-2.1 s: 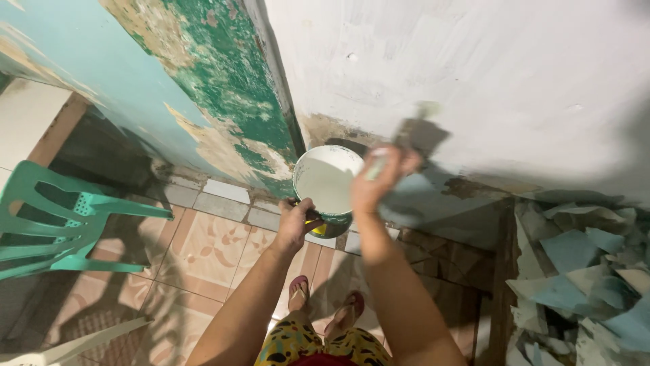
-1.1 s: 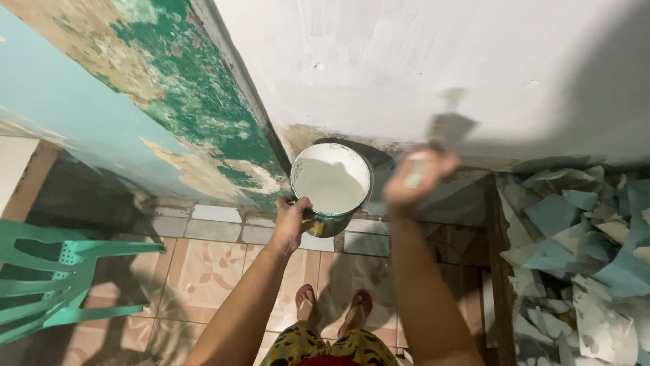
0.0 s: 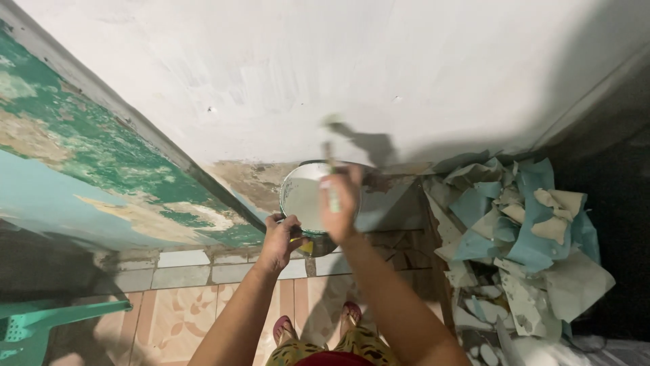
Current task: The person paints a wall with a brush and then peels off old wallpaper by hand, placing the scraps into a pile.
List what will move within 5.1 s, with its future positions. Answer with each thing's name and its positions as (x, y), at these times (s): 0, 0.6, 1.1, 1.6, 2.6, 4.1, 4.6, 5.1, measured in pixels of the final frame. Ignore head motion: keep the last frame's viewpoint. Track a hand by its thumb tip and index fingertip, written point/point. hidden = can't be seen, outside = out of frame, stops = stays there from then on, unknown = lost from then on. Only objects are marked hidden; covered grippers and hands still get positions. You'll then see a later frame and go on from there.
can of white paint: (310, 201) (338, 202) (347, 198) (352, 199) (326, 198) (245, 207) (228, 208) (230, 222)
paintbrush: (330, 163) (514, 146) (364, 144) (460, 130) (466, 129) (286, 156) (263, 154) (232, 209)
left hand: (297, 221)/(284, 215) (316, 219)/(302, 212) (338, 212)/(323, 204) (328, 213)/(313, 204) (303, 215)/(291, 210) (215, 227)/(211, 220) (198, 229)/(195, 224) (203, 237)/(195, 227)
right hand: (323, 183)/(325, 182) (505, 158)/(509, 165) (364, 176)/(368, 173) (439, 142)/(447, 139) (448, 146)/(456, 151) (288, 182)/(291, 181) (266, 171)/(266, 173) (232, 215)/(230, 204)

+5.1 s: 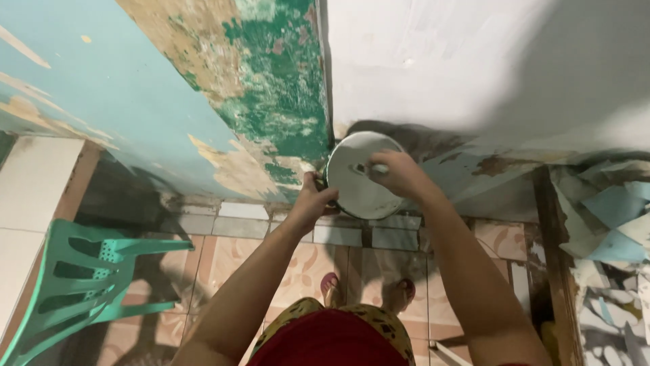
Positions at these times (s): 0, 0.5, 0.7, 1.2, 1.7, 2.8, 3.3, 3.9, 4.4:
can of white paint: (362, 181) (361, 177) (367, 176) (370, 163) (367, 168) (410, 175) (439, 178) (461, 179) (518, 188)
paintbrush: (370, 169) (373, 151) (374, 154) (399, 101) (512, 115) (471, 109) (645, 135) (547, 120) outside
left hand: (336, 190)/(323, 178) (342, 186)/(328, 175) (346, 182)/(333, 173) (338, 175)/(329, 164) (335, 179)/(325, 169) (383, 182)/(371, 173) (408, 185)/(394, 176) (448, 183)/(431, 175) (491, 186)/(471, 176)
right hand: (369, 174)/(367, 163) (370, 164)/(370, 154) (378, 172)/(373, 167) (399, 126)/(407, 121) (512, 136)/(524, 141) (462, 143)/(475, 141) (634, 153)/(636, 162) (530, 147)/(530, 144) outside

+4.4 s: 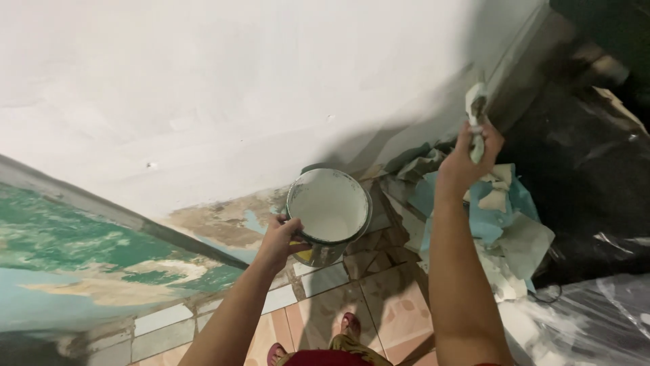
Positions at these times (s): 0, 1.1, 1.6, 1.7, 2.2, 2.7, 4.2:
can of white paint: (327, 211) (324, 201) (279, 219) (264, 231) (259, 232) (191, 268) (217, 248)
paintbrush: (476, 115) (369, 113) (181, 179) (218, 165) (313, 132) (72, 215) (176, 176)
left hand: (300, 223)/(291, 218) (300, 215)/(290, 210) (245, 243)/(244, 235) (243, 248)/(240, 240) (226, 256)/(226, 248) (171, 288)/(169, 283) (183, 268)/(185, 261)
right hand: (463, 125)/(467, 128) (356, 135)/(358, 129) (198, 203)/(192, 194) (232, 188)/(228, 179) (306, 146)/(310, 149) (94, 241)/(89, 240) (185, 203)/(188, 204)

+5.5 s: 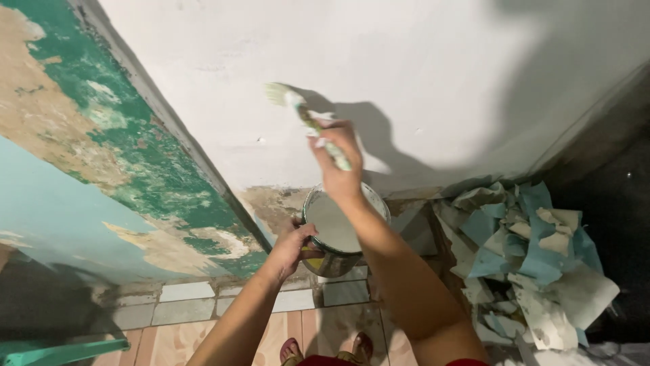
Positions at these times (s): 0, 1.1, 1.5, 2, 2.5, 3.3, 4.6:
can of white paint: (338, 225) (424, 209) (440, 203) (417, 199) (375, 203) (314, 208) (247, 225)
paintbrush: (310, 123) (568, 124) (424, 130) (537, 104) (293, 137) (423, 106) (199, 140)
left hand: (315, 230)/(308, 222) (397, 209)/(383, 202) (399, 201)/(385, 198) (389, 205)/(377, 198) (344, 213)/(347, 213) (284, 225)/(277, 216) (221, 239)/(222, 231)
right hand: (311, 143)/(319, 139) (549, 133)/(559, 131) (419, 158)/(425, 155) (516, 117)/(529, 115) (301, 166)/(305, 160) (409, 128)/(418, 129) (211, 159)/(215, 155)

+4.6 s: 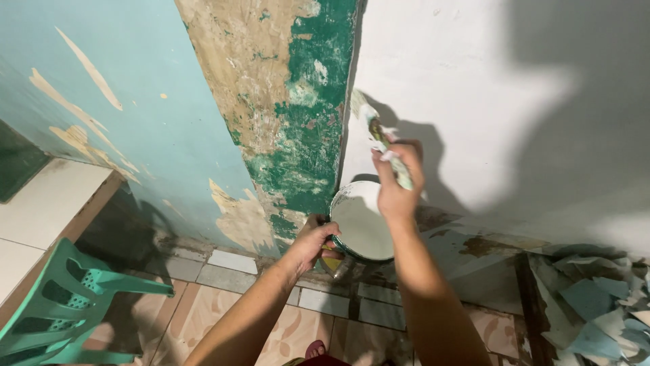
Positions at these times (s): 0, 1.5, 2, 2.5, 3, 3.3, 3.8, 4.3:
can of white paint: (363, 224) (372, 228) (380, 231) (416, 247) (458, 266) (503, 275) (566, 284) (589, 278)
paintbrush: (379, 137) (601, 166) (406, 100) outside (528, 162) outside outside (638, 162)
left hand: (338, 230)/(332, 220) (335, 229)/(329, 217) (355, 233)/(350, 220) (381, 241)/(374, 230) (437, 256)/(425, 241) (472, 264)/(456, 248) (531, 270)/(510, 255) (545, 266)/(529, 256)
right hand: (380, 158)/(390, 157) (580, 184)/(597, 191) (399, 131)/(411, 131) outside (515, 192)/(532, 191) outside outside (612, 194)/(634, 194)

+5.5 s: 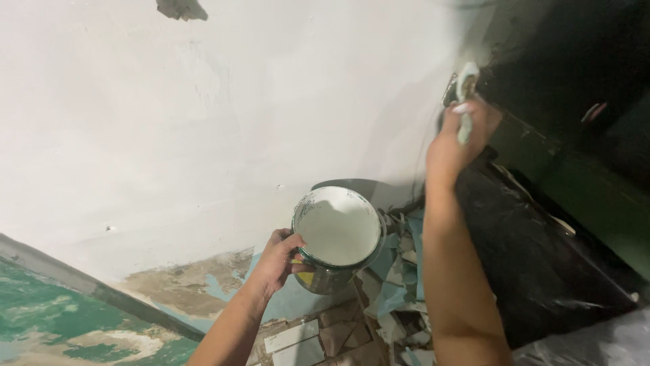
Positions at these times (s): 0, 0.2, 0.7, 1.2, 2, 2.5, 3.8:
can of white paint: (337, 233) (340, 231) (337, 228) (337, 229) (298, 248) (231, 288) outside
paintbrush: (466, 96) (442, 100) (452, 105) (432, 116) (343, 153) (134, 269) (107, 309)
left hand: (303, 243)/(297, 234) (305, 238)/(300, 229) (304, 237)/(299, 229) (303, 237)/(298, 230) (267, 264)/(263, 258) (196, 314)/(196, 309) outside
right hand: (447, 110)/(454, 103) (430, 112)/(434, 109) (440, 116)/(445, 115) (421, 129)/(426, 127) (331, 175)/(332, 171) (153, 289)/(151, 288) (120, 341)/(112, 337)

